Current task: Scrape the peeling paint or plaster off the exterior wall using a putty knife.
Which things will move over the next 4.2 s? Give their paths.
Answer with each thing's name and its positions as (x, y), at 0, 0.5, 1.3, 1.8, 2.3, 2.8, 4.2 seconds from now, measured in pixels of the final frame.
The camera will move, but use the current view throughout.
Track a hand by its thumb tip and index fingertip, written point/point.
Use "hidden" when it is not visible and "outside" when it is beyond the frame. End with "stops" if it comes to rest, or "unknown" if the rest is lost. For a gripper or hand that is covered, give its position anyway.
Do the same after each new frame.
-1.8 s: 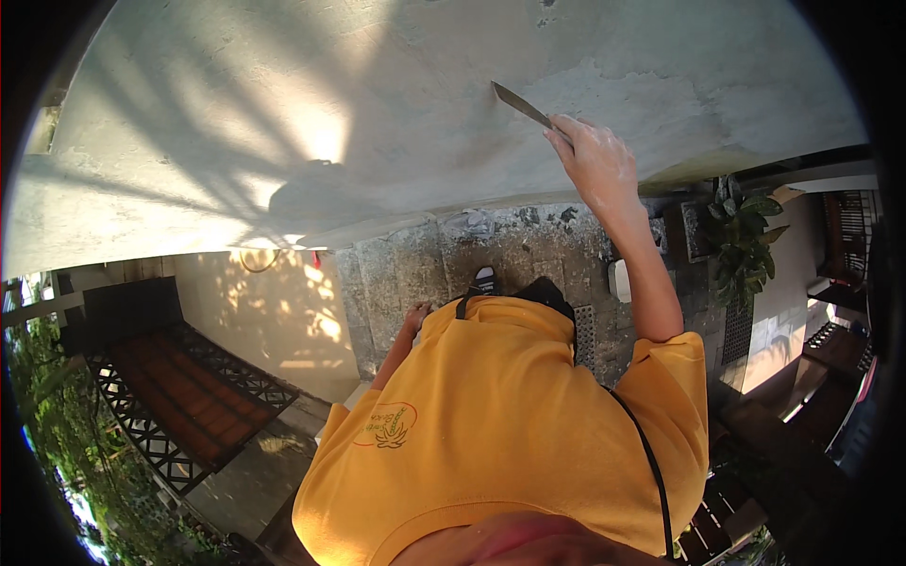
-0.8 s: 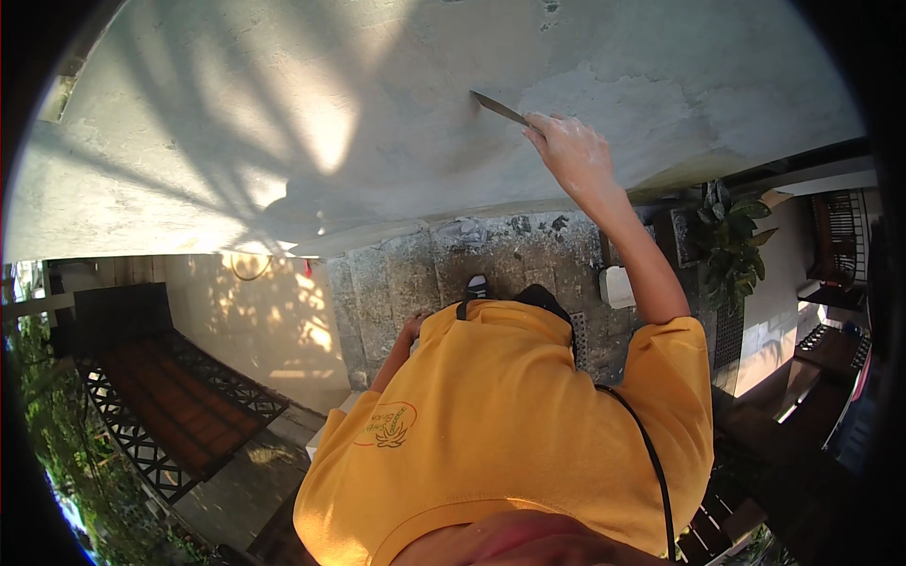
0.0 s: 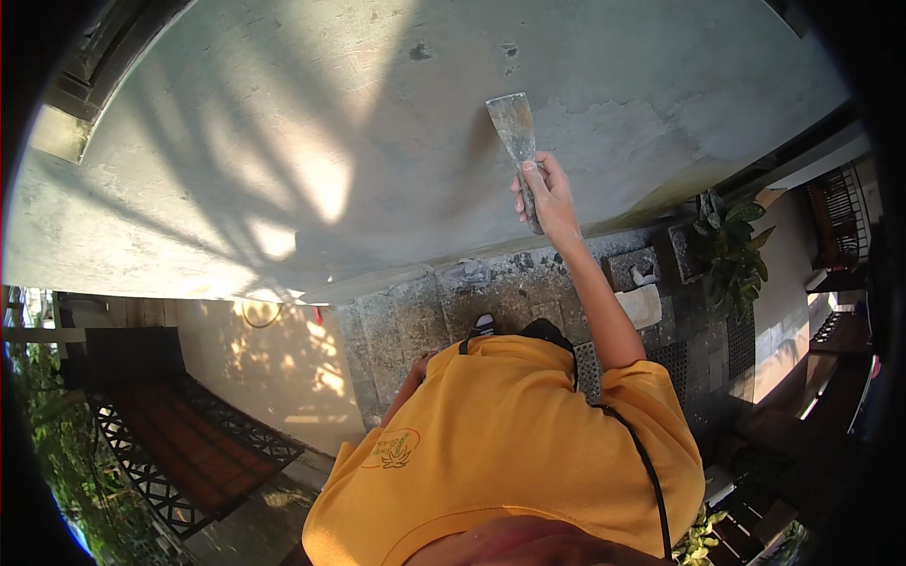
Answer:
metal putty knife: (522, 153) (529, 129) (557, 113) (549, 157) (586, 194) (583, 153) (654, 177)
left hand: (442, 355)/(441, 347) (430, 349)/(432, 349) (432, 344)/(431, 343) (431, 332)/(433, 332) (439, 347)/(440, 348) (462, 333)/(460, 335) (490, 348)/(490, 348)
right hand: (527, 163)/(522, 166) (530, 153)/(526, 139) (556, 130)/(545, 130) (556, 185)/(554, 160) (591, 211)/(585, 205) (589, 169)/(588, 175) (661, 191)/(659, 190)

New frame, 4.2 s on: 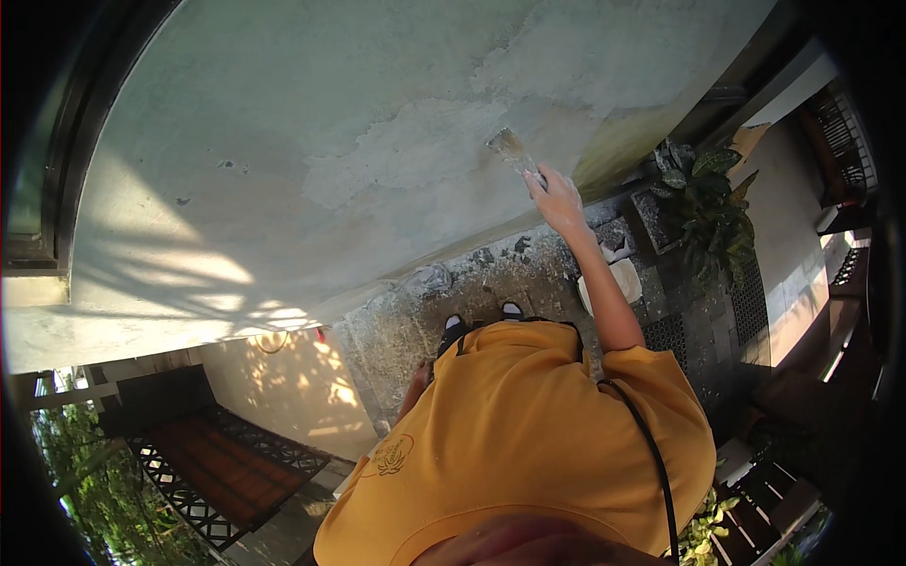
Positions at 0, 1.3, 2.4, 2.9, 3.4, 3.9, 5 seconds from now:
metal putty knife: (521, 161) (582, 114) (592, 192) (694, 17) outside outside outside
left hand: (434, 357)/(437, 355) (431, 338)/(433, 339) (460, 399)/(464, 398) (462, 346)/(465, 344) (473, 288)/(476, 291) (484, 294)/(483, 297) (484, 291)/(484, 293)
right hand: (529, 176)/(538, 173) (573, 135)/(588, 107) (596, 216)/(601, 185) (709, 47)/(701, 15) (709, 21)/outside (715, 20)/outside (719, 13)/outside

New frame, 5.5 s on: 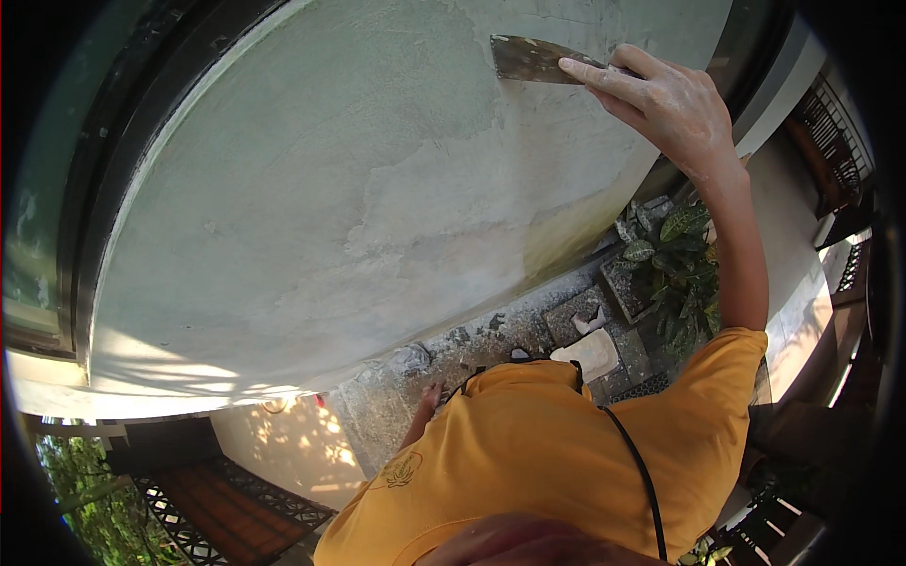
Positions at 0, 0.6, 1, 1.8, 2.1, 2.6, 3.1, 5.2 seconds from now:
metal putty knife: (558, 65) (564, 58) (553, 57) (553, 44) (549, 41) (536, 31) (533, 26) (608, 397)
right hand: (613, 91)/(572, 63) (610, 86)/(570, 57) (607, 85)/(565, 56) (602, 68)/(558, 40) (603, 61)/(557, 33) (605, 51)/(563, 25) (606, 50)/(575, 26) (594, 391)/(598, 375)

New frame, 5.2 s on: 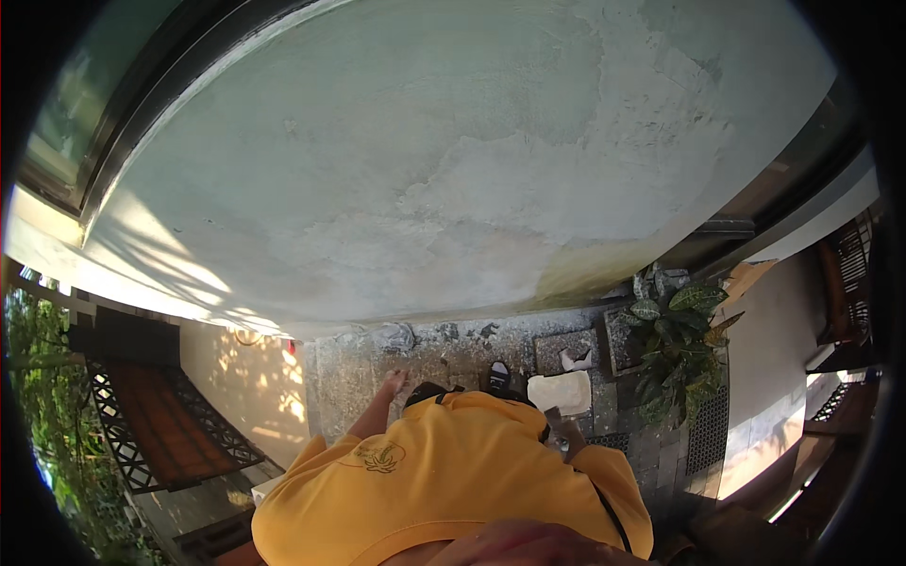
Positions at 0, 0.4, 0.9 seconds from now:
metal putty knife: (561, 426) (540, 381) (521, 433)
left hand: (404, 373)/(406, 375) (393, 369)/(397, 368) (365, 473)/(368, 471)
right hand: (549, 416)/(558, 403) (543, 382)/(538, 388) (506, 440)/(512, 438)

